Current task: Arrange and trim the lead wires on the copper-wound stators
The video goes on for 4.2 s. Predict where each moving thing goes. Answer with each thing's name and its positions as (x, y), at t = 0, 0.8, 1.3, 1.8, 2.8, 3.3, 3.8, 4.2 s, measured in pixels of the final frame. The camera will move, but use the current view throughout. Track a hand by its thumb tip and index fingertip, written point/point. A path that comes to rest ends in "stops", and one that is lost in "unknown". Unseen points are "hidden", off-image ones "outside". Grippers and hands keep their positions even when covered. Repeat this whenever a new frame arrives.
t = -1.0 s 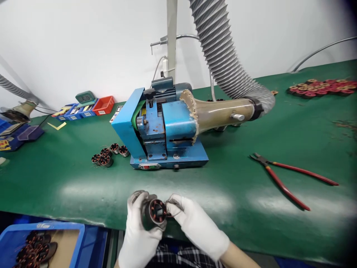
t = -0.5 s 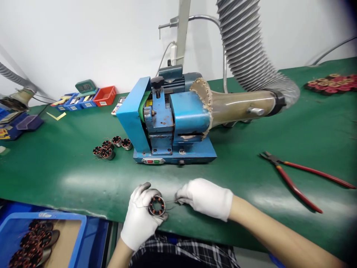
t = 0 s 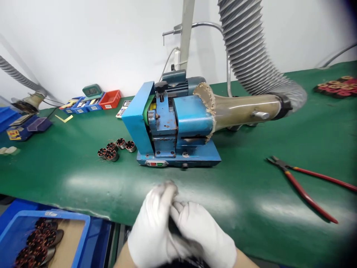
copper-wound stator: (161, 209) (164, 210) (183, 218) (187, 220) (165, 203) hidden hidden hidden
red-handled cutting pliers: (301, 177) (292, 175) (287, 196) (214, 245) (209, 244) (207, 243) (203, 239) (210, 226)
left hand: (185, 242)/(171, 193) (166, 208)/(167, 189) (183, 217)/(186, 217) (185, 218)/(188, 219) (182, 251)/(189, 222) (175, 215)/(183, 215) (174, 216)/(181, 215) (165, 203)/(167, 199)
right hand: (176, 218)/(160, 198) (262, 177)/(284, 164) (270, 199)/(270, 196) (213, 255)/(207, 254) unknown

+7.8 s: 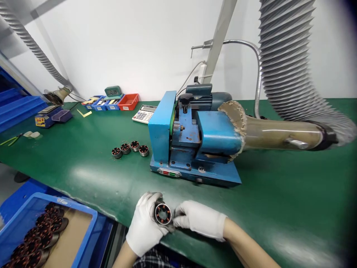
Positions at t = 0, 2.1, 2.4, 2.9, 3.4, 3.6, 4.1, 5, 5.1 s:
copper-wound stator: (162, 214) hidden (176, 217) (181, 215) (172, 219) (178, 221) (192, 227) (187, 222) (185, 225)
left hand: (167, 223)/(161, 196) (199, 245)/(196, 198) (170, 218)/(177, 208) (170, 218)/(177, 215) (173, 226)/(167, 201) (178, 227)/(175, 219) (181, 242)/(190, 242) (174, 232)/(184, 225) (165, 222)/(179, 210)
right hand: (174, 220)/(174, 225) (176, 214)/(170, 203) (175, 213)/(175, 222) (191, 215)/(185, 208) (191, 220)/(177, 213) (191, 219)/(185, 224) (193, 217)/(186, 221) (193, 215)/(187, 221) (184, 214)/(185, 226)

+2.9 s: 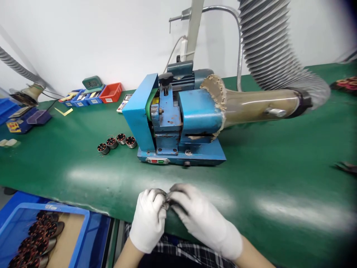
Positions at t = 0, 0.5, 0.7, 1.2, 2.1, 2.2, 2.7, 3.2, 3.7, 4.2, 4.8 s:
copper-wound stator: (166, 203) (157, 206) (156, 207) (161, 210) (163, 207) (161, 210) (152, 205) (162, 208) stops
left hand: (160, 206)/(167, 202) (164, 213)/(156, 190) (165, 214)/(162, 207) (166, 230)/(174, 228) (162, 220)/(170, 211) (153, 212)/(165, 198) (156, 218)/(156, 196) (160, 224)/(151, 191) (169, 220)/(164, 194) (166, 217)/(158, 192) (166, 215)/(165, 203)
right hand: (178, 199)/(172, 195) (179, 204)/(166, 200) (176, 204)/(172, 210) (178, 203)/(172, 208) (179, 201)/(174, 207) (171, 201)/(173, 211) (199, 188)/(189, 191) (162, 217)/(157, 203) (171, 198)/(165, 188) (162, 196)/(158, 199) (165, 188)/(169, 190)

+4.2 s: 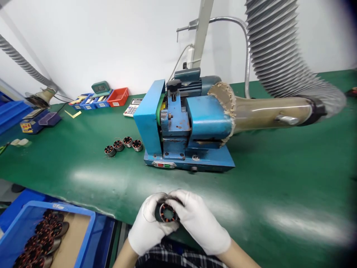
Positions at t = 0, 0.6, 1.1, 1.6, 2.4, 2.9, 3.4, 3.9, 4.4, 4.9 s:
copper-wound stator: (167, 212) (168, 214) (168, 212) (168, 213) (170, 224) (174, 226) (170, 219) (165, 208) (163, 209) (163, 214)
left hand: (173, 223)/(165, 196) (173, 221)/(172, 208) (177, 224)/(171, 203) (174, 228)/(169, 199) (174, 235)/(172, 216) (170, 229)/(166, 202) (173, 230)/(175, 208) (169, 216)/(165, 198) (170, 220)/(163, 195) (169, 226)/(166, 201)
right hand: (170, 201)/(165, 204) (174, 192)/(176, 195) (179, 211)/(177, 213) (185, 217)/(177, 199) (186, 214)/(190, 228) (186, 211)/(190, 225) (188, 210)/(188, 222) (179, 214)/(181, 218) (168, 213)/(165, 197) (183, 205)/(181, 204)

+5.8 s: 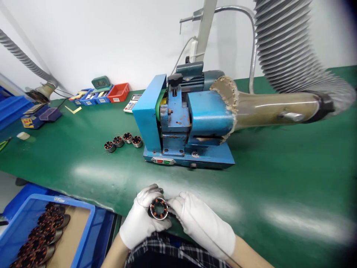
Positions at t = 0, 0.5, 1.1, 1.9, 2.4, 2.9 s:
copper-wound stator: (158, 208) (159, 214) (164, 226) (164, 223) (162, 218) (160, 213)
left hand: (164, 220)/(164, 197) (163, 219)/(165, 210) (163, 227)/(165, 205) (178, 245)/(172, 220) (163, 221)/(161, 201) (157, 217)/(160, 198)
right hand: (174, 210)/(171, 213) (177, 211)/(179, 222) (177, 215)/(185, 227) (192, 231)/(178, 221) (173, 207)/(180, 220) (168, 207)/(175, 215)

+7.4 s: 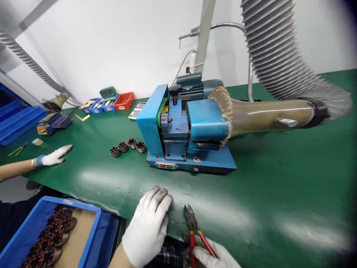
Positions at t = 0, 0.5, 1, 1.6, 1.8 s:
red-handled cutting pliers: hidden (186, 231) (186, 230) (188, 223) (194, 196)
left hand: (163, 219)/(173, 202) (163, 210)/(169, 212) (162, 210)/(169, 211) (155, 201)/(159, 202) (148, 195)/(150, 194)

